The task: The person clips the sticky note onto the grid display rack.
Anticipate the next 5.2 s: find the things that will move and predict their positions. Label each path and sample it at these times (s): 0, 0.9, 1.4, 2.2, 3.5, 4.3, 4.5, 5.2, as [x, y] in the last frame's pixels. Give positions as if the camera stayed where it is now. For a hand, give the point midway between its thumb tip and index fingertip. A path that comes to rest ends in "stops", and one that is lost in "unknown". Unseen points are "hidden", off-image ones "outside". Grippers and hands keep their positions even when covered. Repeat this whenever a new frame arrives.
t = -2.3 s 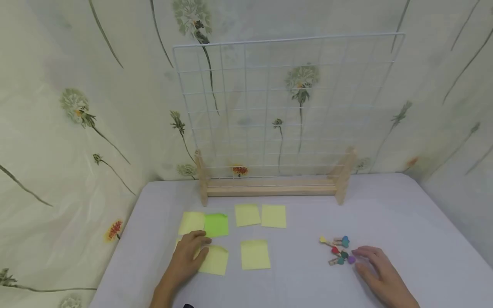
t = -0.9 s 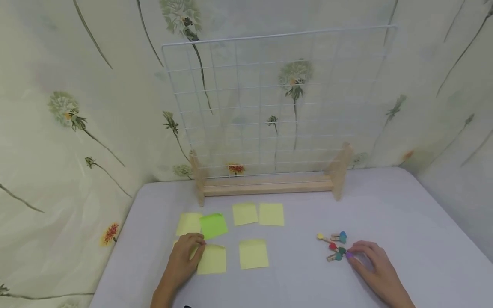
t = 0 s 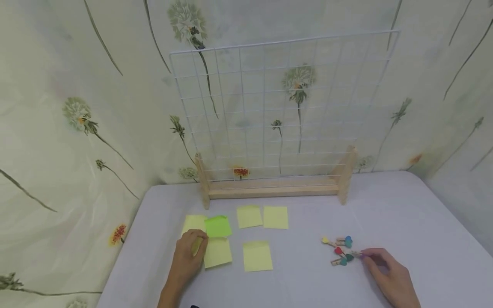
yellow sticky note: [218, 252] [220, 224] [226, 200] [222, 165] [219, 124] [222, 102] [223, 101] [224, 97]
purple heart clothespin: [358, 253] [370, 247] [364, 245] [333, 209] [297, 165] [272, 138] [269, 128] [253, 104]
left hand: [219, 236] [221, 211] [222, 189] [219, 153] [215, 110] [217, 89] [218, 88] [220, 83]
right hand: [367, 251] [377, 244] [373, 240] [341, 207] [305, 165] [283, 137] [280, 127] [265, 105]

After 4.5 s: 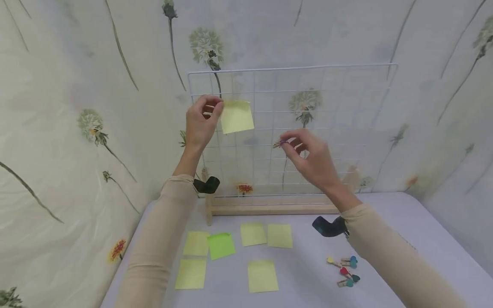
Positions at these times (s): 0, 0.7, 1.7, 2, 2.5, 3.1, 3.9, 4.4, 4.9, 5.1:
purple heart clothespin: [280, 144] [266, 121] [251, 93] [246, 88] [240, 89] [242, 89] [238, 88] stops
right hand: [291, 143] [277, 122] [262, 92] [257, 87] [252, 89] [254, 87] [249, 86] stops

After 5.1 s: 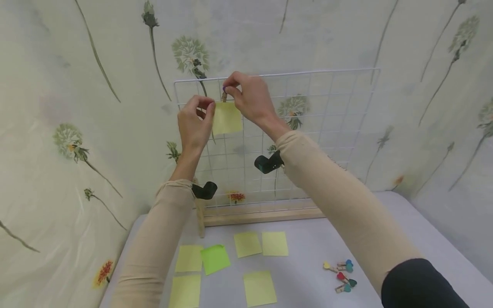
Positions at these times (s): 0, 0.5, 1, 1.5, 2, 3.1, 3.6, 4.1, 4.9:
left hand: [223, 104] [224, 102] [225, 104] [225, 104] [224, 104] [222, 110] [222, 127] [229, 152] [242, 188]
right hand: [235, 91] [234, 93] [233, 95] [232, 95] [232, 95] [272, 147] [277, 168] [288, 185] [304, 203]

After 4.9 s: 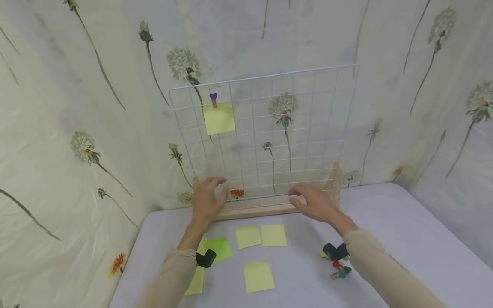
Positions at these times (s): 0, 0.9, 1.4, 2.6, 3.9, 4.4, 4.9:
yellow sticky note: [259, 276] [259, 276] [259, 276] [259, 276] [259, 276] [258, 274] [262, 265]
dark green heart clothespin: [346, 269] [346, 269] [346, 269] [346, 269] [346, 259] stops
left hand: [238, 183] [259, 238] [261, 253] [260, 261] [259, 261] [260, 259] [262, 250]
right hand: [297, 196] [325, 227] [339, 240] [355, 253] stops

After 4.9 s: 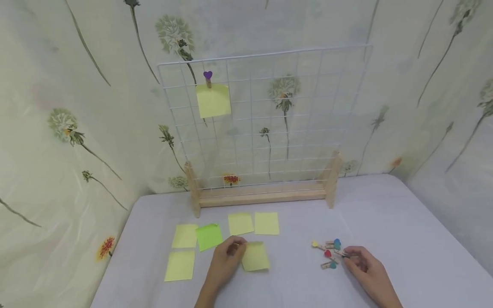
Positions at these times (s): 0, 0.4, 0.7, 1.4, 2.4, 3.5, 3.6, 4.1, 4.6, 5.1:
yellow sticky note: [255, 256] [257, 239] [257, 228] [259, 196] [260, 165] [265, 131] [264, 126] [264, 114] [263, 102] [261, 99]
dark green heart clothespin: [341, 253] [341, 255] [339, 252] [337, 246] [329, 208] [304, 160] [302, 156] [292, 144] [287, 126] [281, 100]
left hand: [256, 241] [256, 225] [257, 213] [258, 184] [259, 152] [267, 118] [266, 114] [265, 102] [263, 91] [263, 87]
right hand: [348, 249] [349, 247] [349, 245] [348, 239] [340, 204] [317, 160] [315, 156] [305, 142] [300, 125] [295, 99]

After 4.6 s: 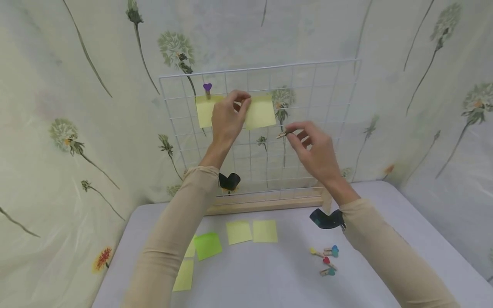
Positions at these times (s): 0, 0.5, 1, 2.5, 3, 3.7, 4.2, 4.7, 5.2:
dark green heart clothespin: [283, 133] [277, 109] [270, 93] [257, 86] [257, 86] [255, 87] [255, 87] stops
right hand: [296, 133] [290, 108] [282, 91] [267, 81] [266, 81] [264, 84] stops

